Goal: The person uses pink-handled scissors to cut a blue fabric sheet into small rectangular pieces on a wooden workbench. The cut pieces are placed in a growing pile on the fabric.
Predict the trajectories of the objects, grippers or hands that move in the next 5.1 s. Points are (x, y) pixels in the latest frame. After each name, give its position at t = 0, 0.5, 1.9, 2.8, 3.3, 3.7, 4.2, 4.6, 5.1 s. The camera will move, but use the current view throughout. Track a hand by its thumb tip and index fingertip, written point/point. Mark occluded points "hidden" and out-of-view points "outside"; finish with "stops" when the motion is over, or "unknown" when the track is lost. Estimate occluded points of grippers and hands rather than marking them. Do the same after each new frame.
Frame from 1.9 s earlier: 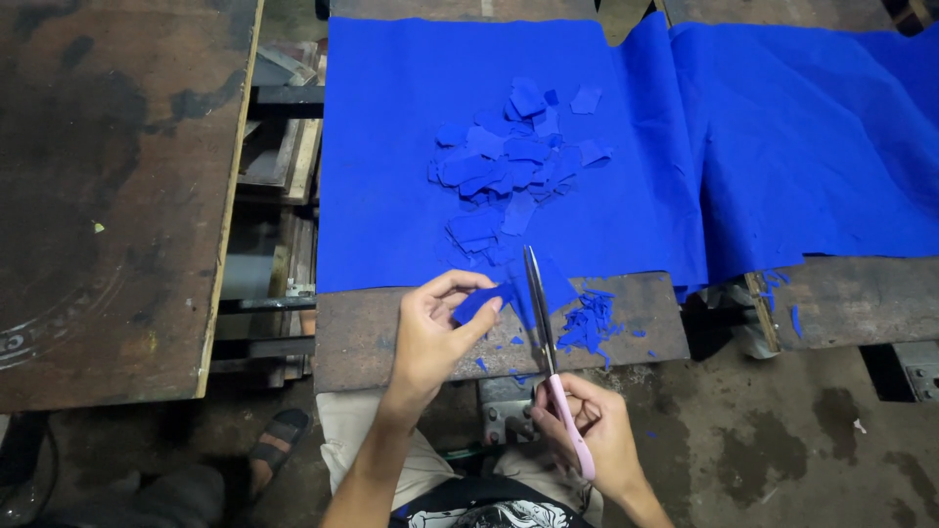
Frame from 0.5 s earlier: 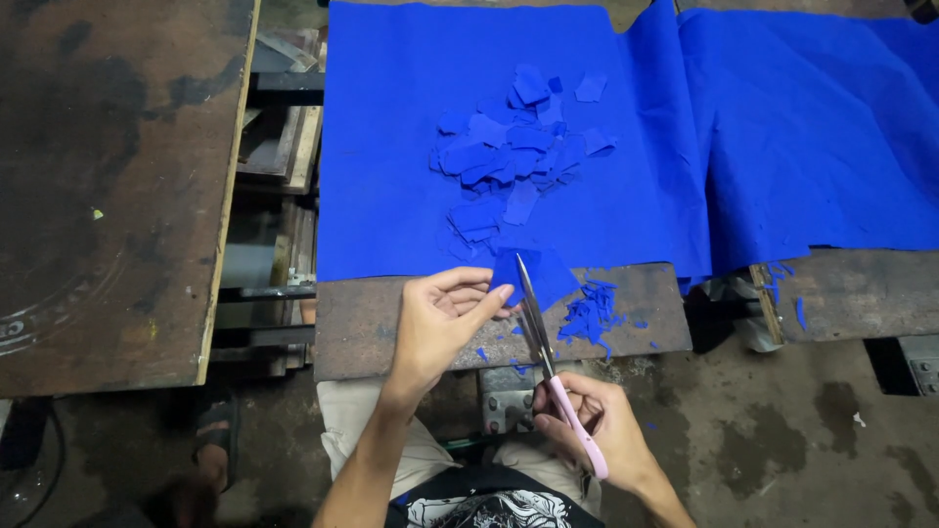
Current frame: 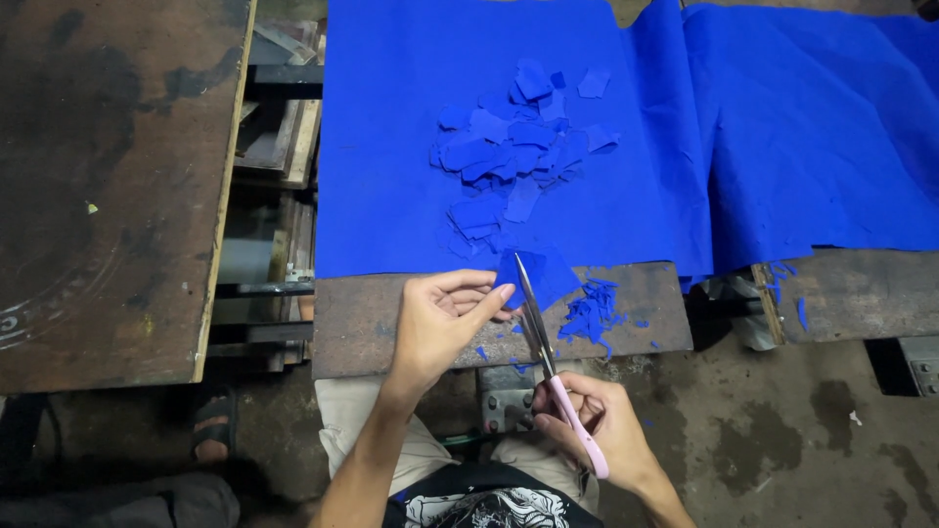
small blue fabric piece: (518, 277) (517, 277) (518, 278) (511, 284) (510, 283) (509, 284) (513, 289) (514, 287) (516, 298)
left hand: (512, 294)/(504, 279) (512, 293)/(504, 281) (519, 297)/(510, 287) (517, 292)/(502, 312) (517, 290)/(503, 308) (515, 286)/(500, 305) (520, 290)/(501, 315) (522, 290)/(499, 316) (515, 288)/(523, 287)

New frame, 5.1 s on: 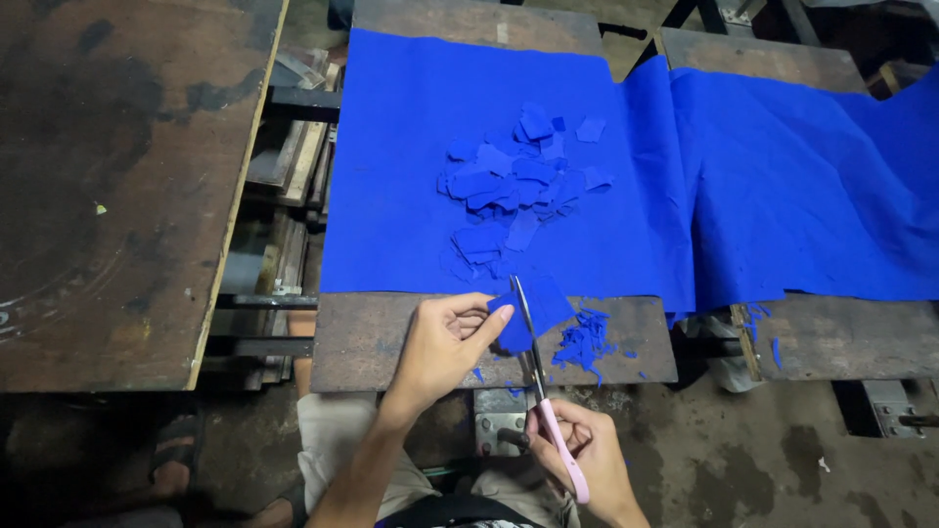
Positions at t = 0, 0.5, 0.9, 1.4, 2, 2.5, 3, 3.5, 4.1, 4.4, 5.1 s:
small blue fabric piece: (511, 323) (516, 323) (517, 324) (519, 329) (520, 331) (505, 320) (487, 316) (492, 320) (495, 328) stops
left hand: (511, 312)/(517, 312) (512, 317)/(519, 311) (513, 318)/(519, 310) (515, 322)/(521, 325) (516, 321)/(519, 332) (508, 310)/(507, 318) (503, 309)/(499, 293) (507, 312)/(505, 305) (507, 318)/(505, 308) (508, 315)/(509, 312) (512, 318)/(516, 317)

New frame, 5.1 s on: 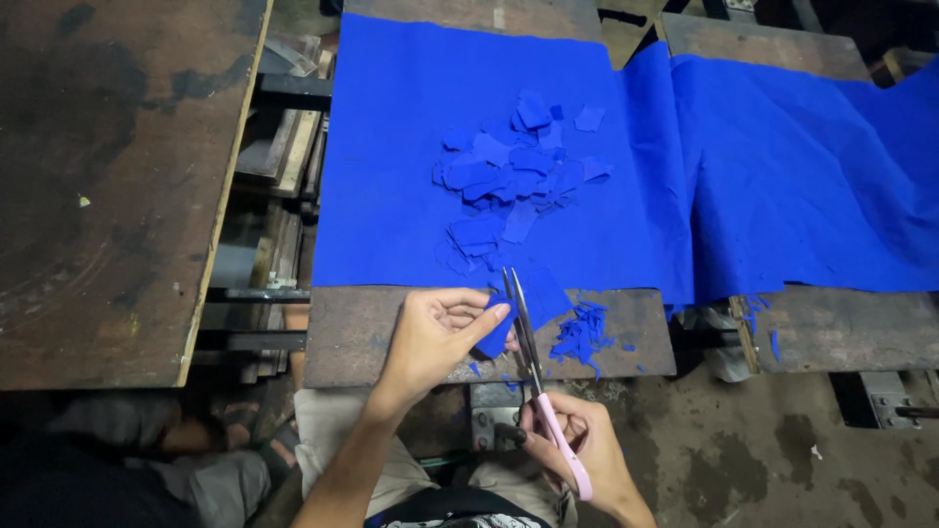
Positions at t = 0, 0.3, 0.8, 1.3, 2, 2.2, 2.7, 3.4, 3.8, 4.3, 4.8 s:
small blue fabric piece: (496, 324) (497, 325) (497, 327) (495, 321) (482, 299) (483, 296) (488, 301) stops
left hand: (511, 312)/(515, 311) (510, 311)/(509, 310) (512, 310)/(515, 316) (512, 313)/(512, 311) (506, 308)/(503, 293) (504, 310)/(501, 292) (512, 305)/(513, 304) stops

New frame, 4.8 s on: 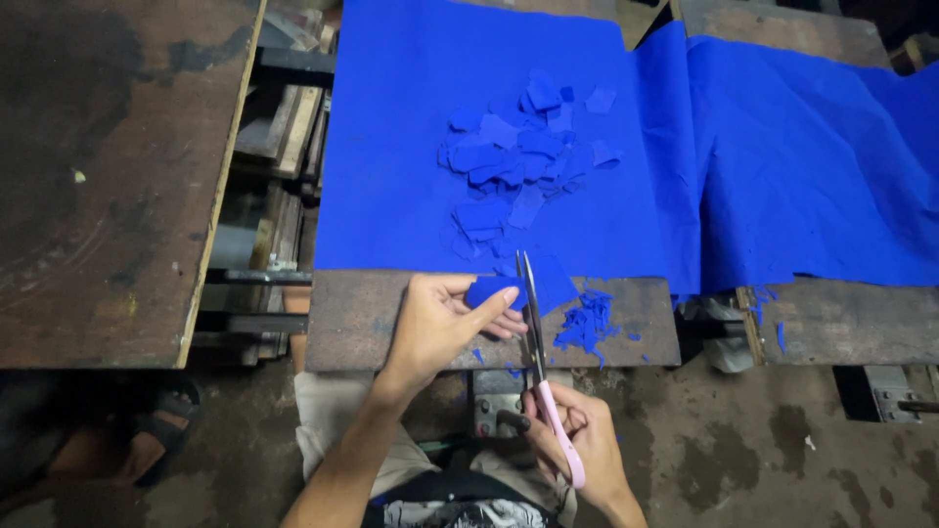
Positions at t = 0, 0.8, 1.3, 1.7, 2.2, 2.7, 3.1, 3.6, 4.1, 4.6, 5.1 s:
small blue fabric piece: (496, 293) (494, 286) (490, 273) (496, 270) (511, 272) (514, 283) stops
left hand: (519, 297)/(522, 296) (519, 298)/(516, 297) (509, 289)/(509, 278) (514, 290)/(511, 289) (515, 292)/(511, 289) (520, 297)/(520, 304) stops
right hand: (517, 412)/(532, 427) (526, 407)/(546, 423) (525, 417)/(539, 430) (527, 430)/(532, 431) (535, 441)/(536, 434) (523, 427)/(533, 432) stops

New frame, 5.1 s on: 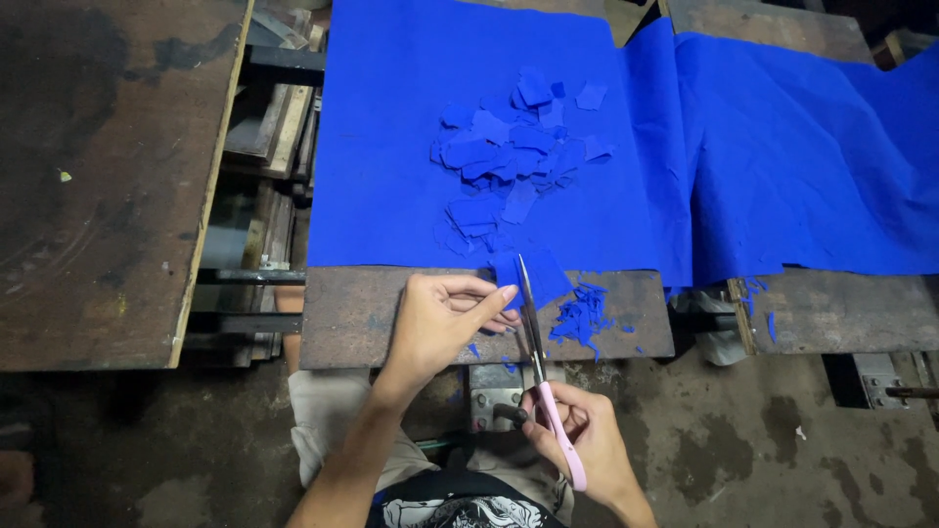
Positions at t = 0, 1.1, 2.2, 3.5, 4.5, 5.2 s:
pink-handled scissors: (538, 368) (539, 367) (541, 365) (547, 364) (560, 357) (571, 357)
small blue fabric piece: (509, 279) (508, 279) (502, 294) (504, 303) (501, 235) hidden
left hand: (517, 292)/(517, 303) (516, 292)/(517, 302) (523, 309)/(522, 302) (526, 310)/(521, 318) (512, 229)/(506, 226) (538, 286)/(559, 233)
right hand: (522, 422)/(528, 426) (526, 418)/(529, 427) (515, 412)/(528, 422) (518, 408)/(531, 425) (526, 402)/(539, 406) (535, 400)/(545, 405)

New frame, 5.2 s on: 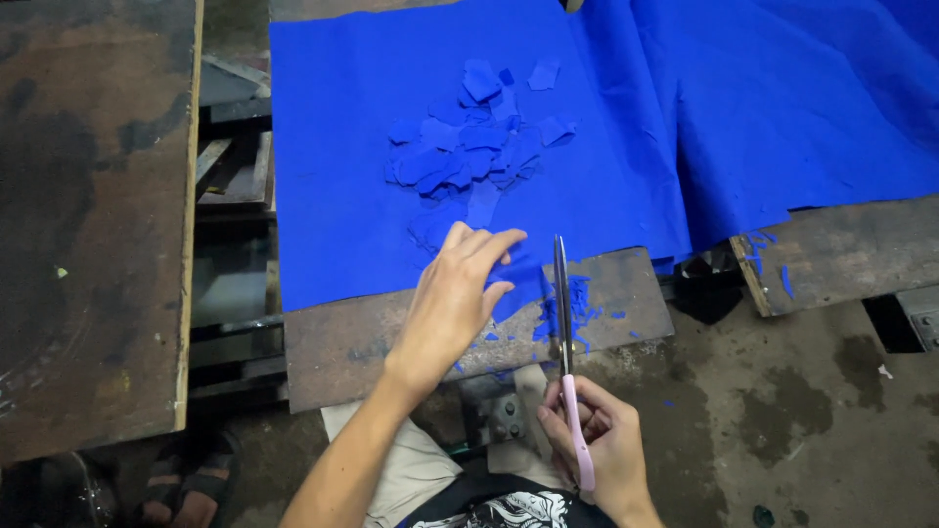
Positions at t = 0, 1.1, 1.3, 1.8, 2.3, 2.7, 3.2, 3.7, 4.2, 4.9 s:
pink-handled scissors: (566, 359) (552, 377) (539, 388) (535, 364) (526, 375) stops
blue fabric rectangle: (519, 287) (466, 287) (476, 282) (484, 287) (483, 285) (489, 288) stops
left hand: (515, 294)/(524, 236) (468, 295)/(433, 248) (466, 290)/(444, 261) (480, 307)/(475, 295) (478, 306)/(454, 314) (481, 314)/(462, 291) (483, 321)/(468, 301) (483, 314)/(467, 300) (484, 316)/(463, 304) (478, 308)/(466, 300)
right hand: (536, 410)/(546, 413) (528, 438)/(540, 440) (523, 455)/(535, 447) (512, 421)/(521, 421) (506, 432)/(519, 434) stops

